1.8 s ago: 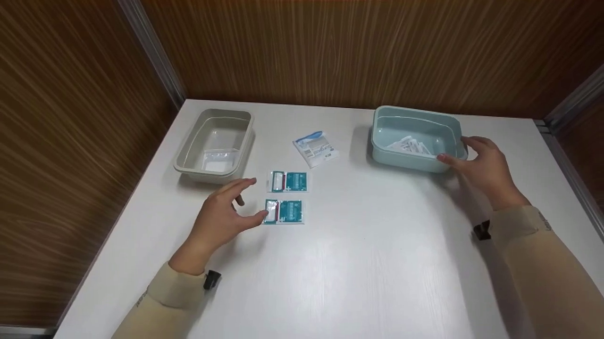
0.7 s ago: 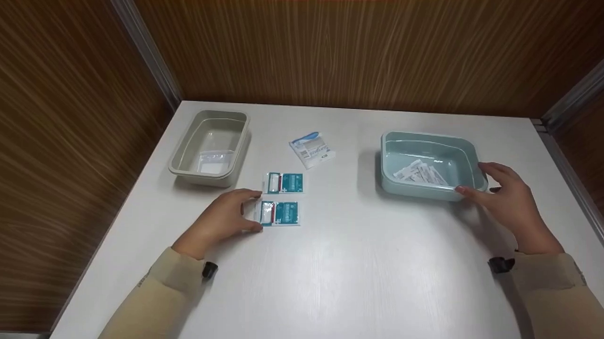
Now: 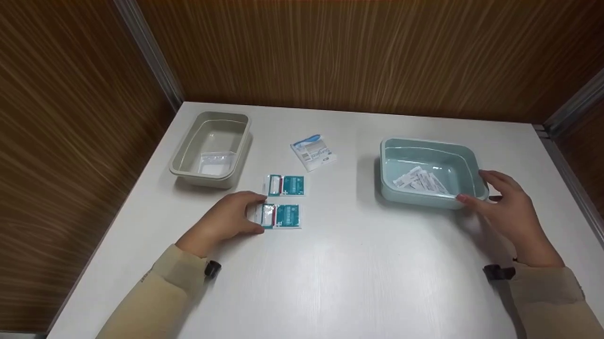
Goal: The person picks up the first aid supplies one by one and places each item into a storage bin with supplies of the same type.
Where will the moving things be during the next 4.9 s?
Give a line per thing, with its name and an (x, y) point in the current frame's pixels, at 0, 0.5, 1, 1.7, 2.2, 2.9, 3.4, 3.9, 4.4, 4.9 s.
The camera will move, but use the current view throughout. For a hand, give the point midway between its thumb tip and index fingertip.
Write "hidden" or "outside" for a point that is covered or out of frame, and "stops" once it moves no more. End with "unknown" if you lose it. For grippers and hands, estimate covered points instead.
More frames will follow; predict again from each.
teal and white packet: (278, 216) (282, 218) (282, 197) (230, 159) (206, 144) (213, 154) stops
left hand: (270, 213) (274, 214) (273, 198) (225, 162) (201, 149) (201, 142) (220, 144) (268, 159) (291, 178) (287, 183)

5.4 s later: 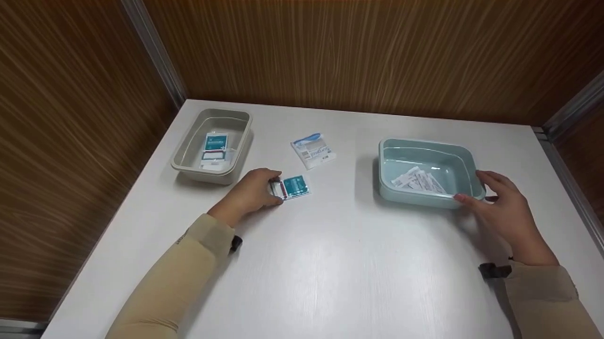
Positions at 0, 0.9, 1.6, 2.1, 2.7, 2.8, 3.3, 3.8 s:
teal and white packet: (289, 187) (292, 181) (269, 150) (224, 129) (215, 150) stops
left hand: (287, 187) (293, 183) (269, 154) (224, 136) (209, 132) (210, 132) (217, 130) (251, 126)

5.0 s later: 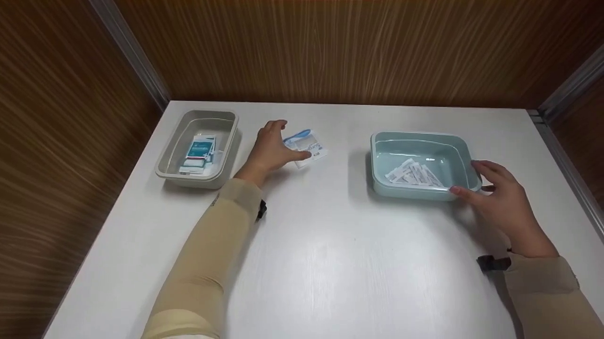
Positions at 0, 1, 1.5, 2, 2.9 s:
white and blue gauze packet: (305, 147) (305, 147) (306, 144) (309, 140) (286, 130)

